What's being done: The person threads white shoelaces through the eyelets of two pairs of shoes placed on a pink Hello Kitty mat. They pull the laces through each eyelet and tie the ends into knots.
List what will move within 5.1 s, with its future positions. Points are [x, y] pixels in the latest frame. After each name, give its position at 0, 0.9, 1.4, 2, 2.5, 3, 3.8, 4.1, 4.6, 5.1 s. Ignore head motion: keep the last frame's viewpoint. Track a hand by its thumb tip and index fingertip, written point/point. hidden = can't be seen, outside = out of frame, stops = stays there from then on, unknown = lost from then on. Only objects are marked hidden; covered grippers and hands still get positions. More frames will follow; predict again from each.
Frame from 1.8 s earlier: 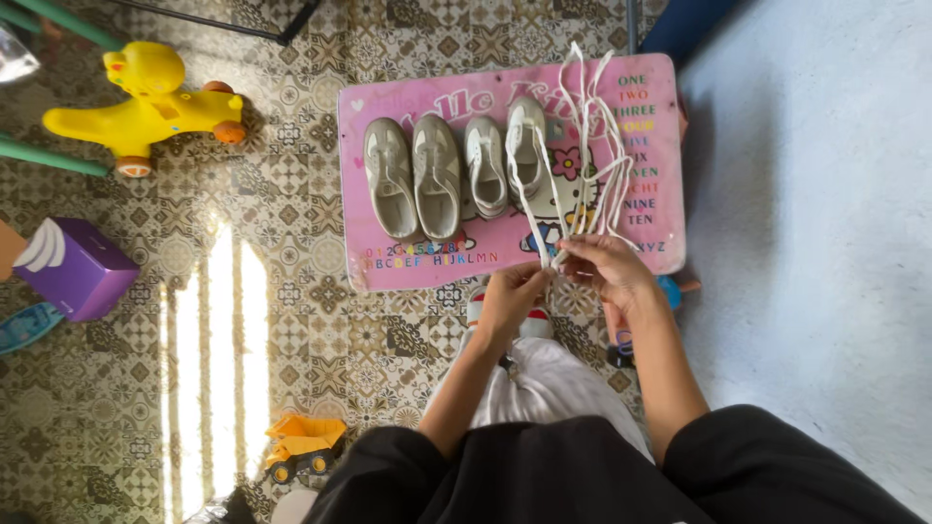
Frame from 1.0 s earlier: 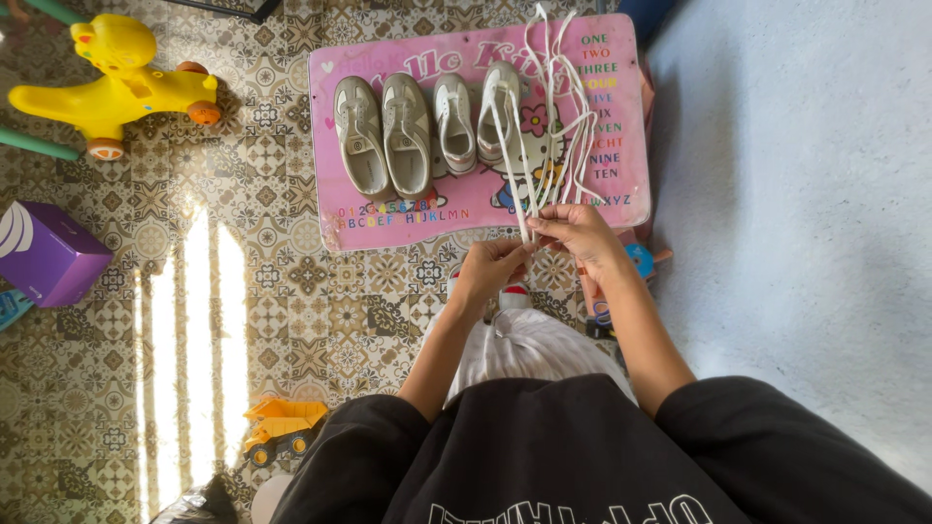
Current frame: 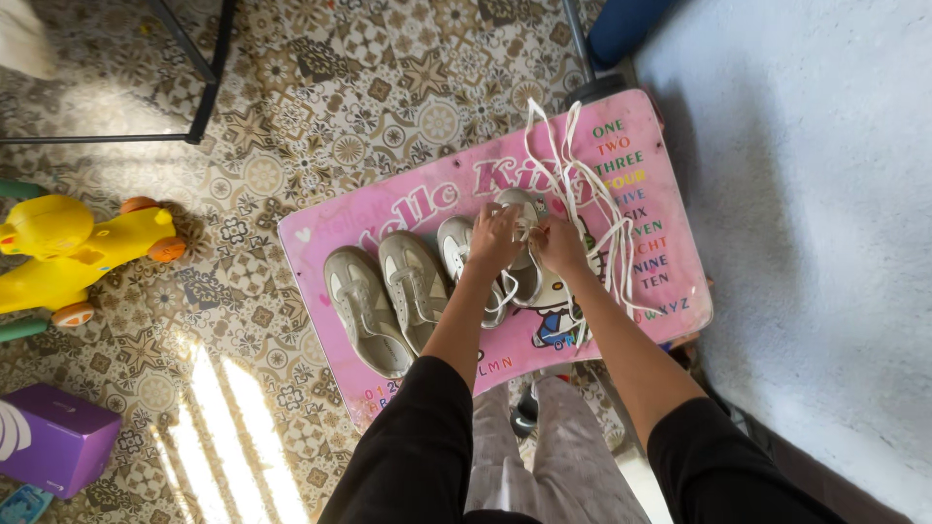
small white and beige sneaker: [520, 240] [517, 245] [514, 233] [514, 233] [514, 233] [514, 233] [515, 258] stops
white shoelace: [518, 247] [529, 249] [517, 279] [596, 389] [592, 416] [579, 370] [505, 259] [505, 249] [507, 252] [497, 254]
left hand: [523, 243]/[522, 205] [521, 243]/[511, 213] [525, 375]/[534, 374] [599, 480]/[614, 473] [608, 482]/[618, 482] [560, 442]/[575, 444] [498, 296]/[495, 279] [505, 287]/[502, 260] [511, 285]/[501, 259] [513, 281]/[500, 258]
right hand: [533, 230]/[539, 231] [545, 223]/[541, 235] [573, 337]/[567, 348] [624, 438]/[605, 433] [615, 477]/[597, 474] [614, 440]/[597, 434] [554, 256]/[554, 253] [542, 237]/[536, 238] [525, 257]/[521, 249] [517, 246]/[514, 245]

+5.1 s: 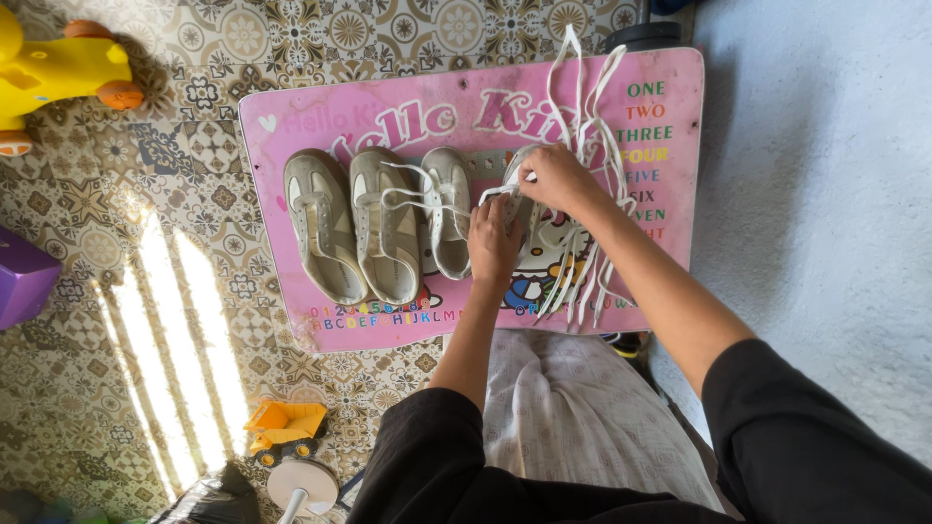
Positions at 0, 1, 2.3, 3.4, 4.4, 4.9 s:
small white and beige sneaker: [520, 196] [525, 199] [513, 202] [509, 204] stops
white shoelace: [504, 188] [510, 189] [513, 200] [497, 196] [503, 209] [497, 205]
left hand: [516, 221]/[507, 194] [516, 214]/[515, 199] [499, 214]/[497, 199] [496, 216]/[492, 200] [495, 219]/[491, 206] [497, 218]/[493, 208]
right hand: [527, 183]/[524, 181] [528, 203]/[532, 199] [586, 257]/[586, 256] [513, 239]/[520, 234] [550, 244]/[553, 239] [508, 221]/[512, 215]

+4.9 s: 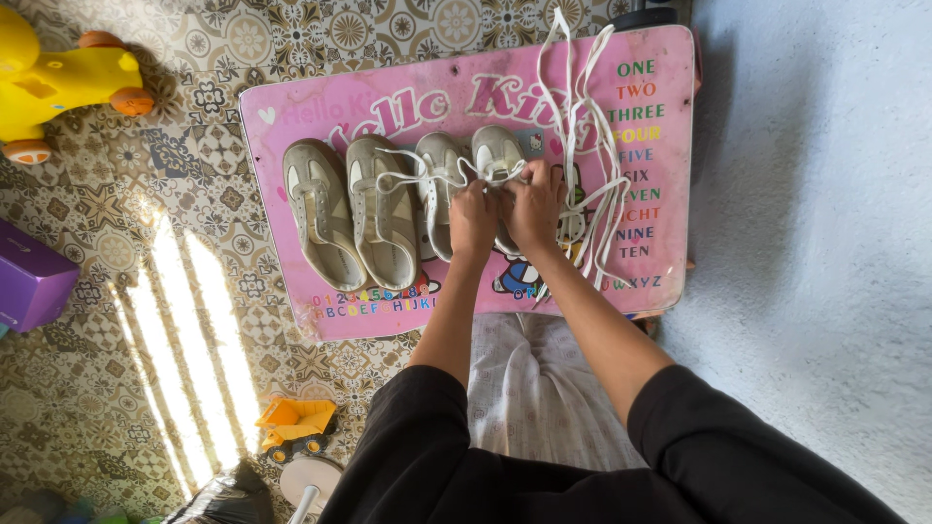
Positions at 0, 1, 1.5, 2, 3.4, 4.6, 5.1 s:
white shoelace: [489, 179] [499, 178] [491, 175] [494, 176] [493, 175] [516, 153] [562, 184]
left hand: [489, 192]/[485, 183] [491, 180]/[493, 179] [488, 187]/[481, 184] [502, 199]/[492, 189] [493, 199]/[491, 175] [587, 128]/[593, 114] [522, 205]/[512, 179]
right hand: [500, 194]/[504, 188] [503, 205]/[508, 191] [503, 197]/[504, 191] [508, 196]/[515, 195] [525, 196]/[522, 207] [554, 132]/[551, 122] [629, 197]/[643, 178]

